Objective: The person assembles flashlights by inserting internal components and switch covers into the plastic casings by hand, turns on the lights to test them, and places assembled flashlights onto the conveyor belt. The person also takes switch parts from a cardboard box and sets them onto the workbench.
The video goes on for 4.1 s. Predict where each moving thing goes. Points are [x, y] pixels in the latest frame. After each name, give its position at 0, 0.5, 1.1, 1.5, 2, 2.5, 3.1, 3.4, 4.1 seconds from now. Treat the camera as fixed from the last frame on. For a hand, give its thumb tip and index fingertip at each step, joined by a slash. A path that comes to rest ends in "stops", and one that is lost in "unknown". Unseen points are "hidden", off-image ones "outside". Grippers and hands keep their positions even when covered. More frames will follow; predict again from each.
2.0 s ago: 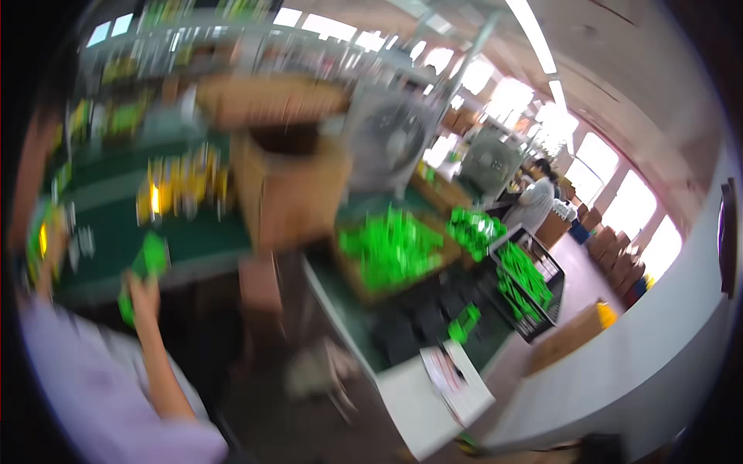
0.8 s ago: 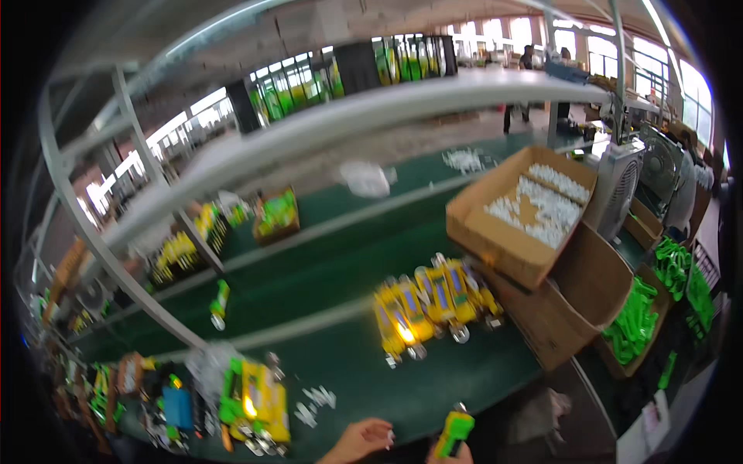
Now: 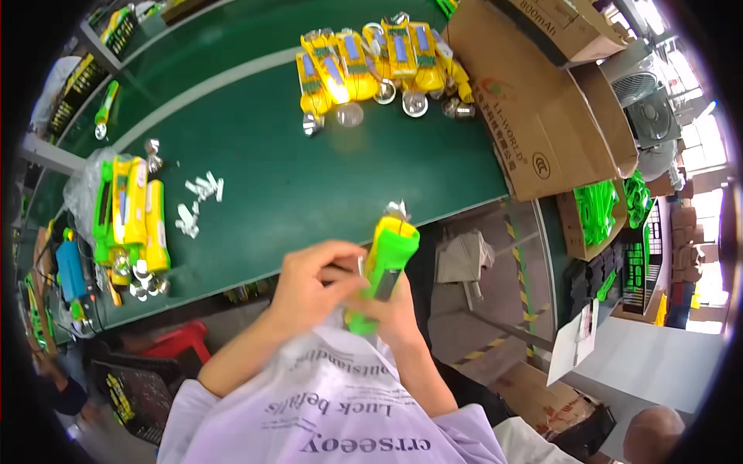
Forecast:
green and yellow flashlight: [382, 273] [390, 267] [383, 271] [375, 274] [359, 273] [341, 285] [336, 297] [337, 302] [343, 288]
white oval side cover: [360, 266] [376, 260] [367, 266] [359, 263] [341, 271] hidden hidden hidden hidden
left hand: [356, 282]/[358, 256] [369, 275]/[371, 255] [354, 272]/[361, 259] [357, 271]/[360, 257] [364, 271]/[349, 263] [352, 297]/[366, 255] [342, 336]/[362, 286] [343, 342]/[361, 288] [363, 287]/[350, 255]
right hand: [351, 299]/[363, 258] [355, 296]/[371, 256] [351, 302]/[356, 267] [349, 307]/[352, 269] [334, 304]/[343, 265] [329, 324]/[333, 291] [333, 329]/[334, 297] stops

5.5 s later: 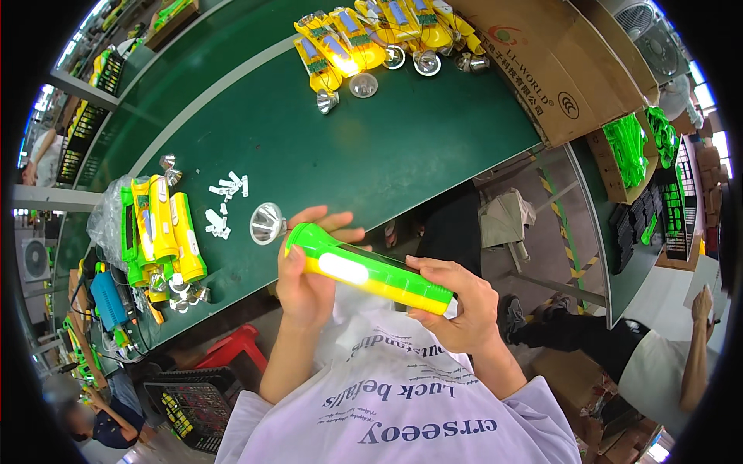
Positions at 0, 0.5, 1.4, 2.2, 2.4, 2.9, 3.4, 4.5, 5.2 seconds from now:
green and yellow flashlight: [369, 271] [380, 284] [432, 291] [379, 257] [378, 261] [369, 209] [445, 256] hidden [468, 276]
left hand: [284, 241]/[320, 209] [297, 259]/[326, 232] [370, 281]/[391, 266] [356, 186]/[376, 198] [339, 195]/[394, 196] [269, 180]/[268, 176] [241, 209]/[234, 206] [508, 245]/[500, 230] [404, 297]/[406, 285]
right hand: [405, 308]/[422, 269] [409, 338]/[445, 276] [580, 276]/[502, 299] [376, 319]/[357, 284] [395, 330]/[355, 289] [377, 277]/[349, 237] [443, 313]/[424, 279] [556, 154]/[563, 115] [438, 350]/[428, 300]

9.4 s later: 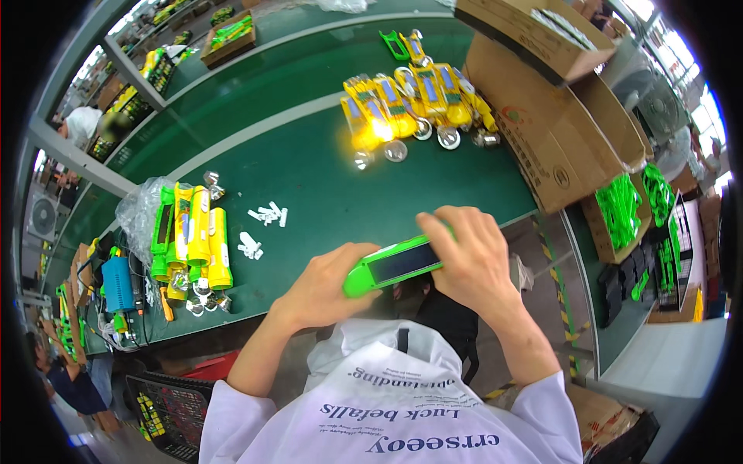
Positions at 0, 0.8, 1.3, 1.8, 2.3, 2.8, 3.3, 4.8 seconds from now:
green and yellow flashlight: [397, 264] [237, 90] [221, 94] stops
green and yellow flashlight casing halves: [403, 46] [403, 46] [403, 46] [409, 51] [412, 49] [391, 5] [428, 226] [426, 296]
left hand: [378, 297]/[379, 251] [245, 93]/[231, 101] [363, 32]/[325, 30] [412, 52]/[387, 31] [415, 60]/[399, 55] [393, 21]/[374, 18] [409, 244]/[395, 209] [418, 310]/[414, 260]
right hand: [442, 253]/[429, 225] [451, 235]/[449, 228] [453, 232]/[448, 226] [448, 240]/[444, 231] [448, 239]/[446, 230] [442, 227]/[439, 220] [431, 235]/[399, 214] [446, 289]/[426, 269]

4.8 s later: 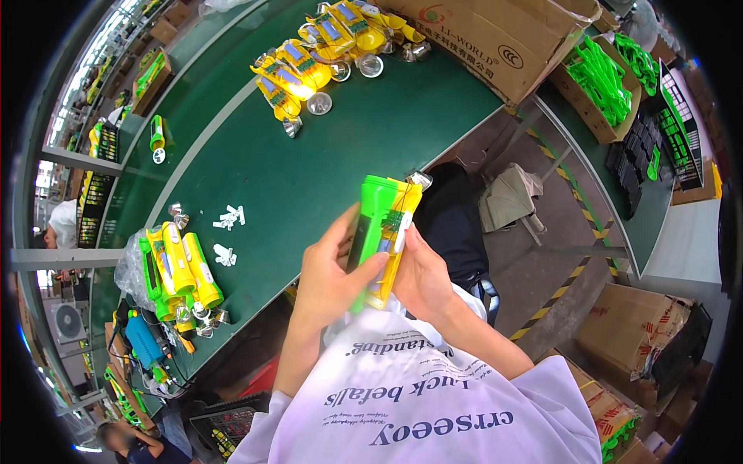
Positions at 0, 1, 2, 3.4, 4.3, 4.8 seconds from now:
green and yellow flashlight casing halves: [380, 241] [386, 235] [393, 229] [414, 218] [414, 232] [415, 236]
white oval side cover: hidden hidden hidden hidden [223, 240] [297, 222]
left hand: [385, 259]/[363, 205] [395, 258]/[366, 214] [392, 283]/[371, 239] [416, 286]/[400, 262] [226, 237]/[217, 237] [297, 226]/[296, 218]
right hand: [412, 225]/[383, 210] [407, 226]/[381, 212] [417, 222]/[389, 203] [397, 232]/[404, 210] [408, 251]/[407, 212] [402, 258]/[403, 227]

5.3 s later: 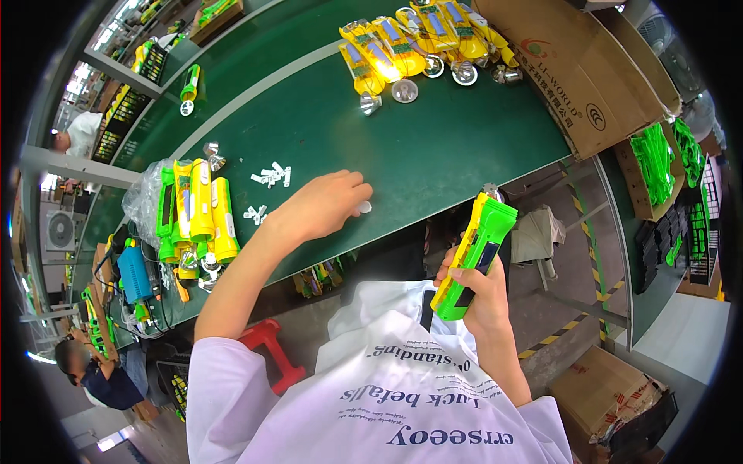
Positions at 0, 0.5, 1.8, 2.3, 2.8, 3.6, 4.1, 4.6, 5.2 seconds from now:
green and yellow flashlight casing halves: [472, 258] [467, 260] [471, 261] [466, 267] [441, 264] [425, 276] [429, 273] [457, 262] [468, 258]
white oval side cover: [363, 208] [423, 232] [458, 246] [454, 260] [425, 265] [421, 270] [440, 270] hidden hidden
thin white plastic switch part: hidden hidden hidden hidden hidden hidden hidden [287, 175] [302, 183]
left hand: [352, 212]/[357, 204] [419, 246]/[429, 218] [449, 264]/[451, 252] [449, 274]/[445, 261] [454, 263]/[433, 256] [417, 232]/[451, 231] [449, 236]/[444, 248] [287, 184]/[281, 182] [245, 197]/[245, 190]
right hand: [452, 273]/[460, 243] [444, 275]/[456, 243] [443, 282]/[459, 242] [441, 287]/[447, 252] [418, 301]/[426, 261] [413, 308]/[418, 293] [408, 323]/[406, 298] [438, 312]/[433, 268] [449, 309]/[446, 266]

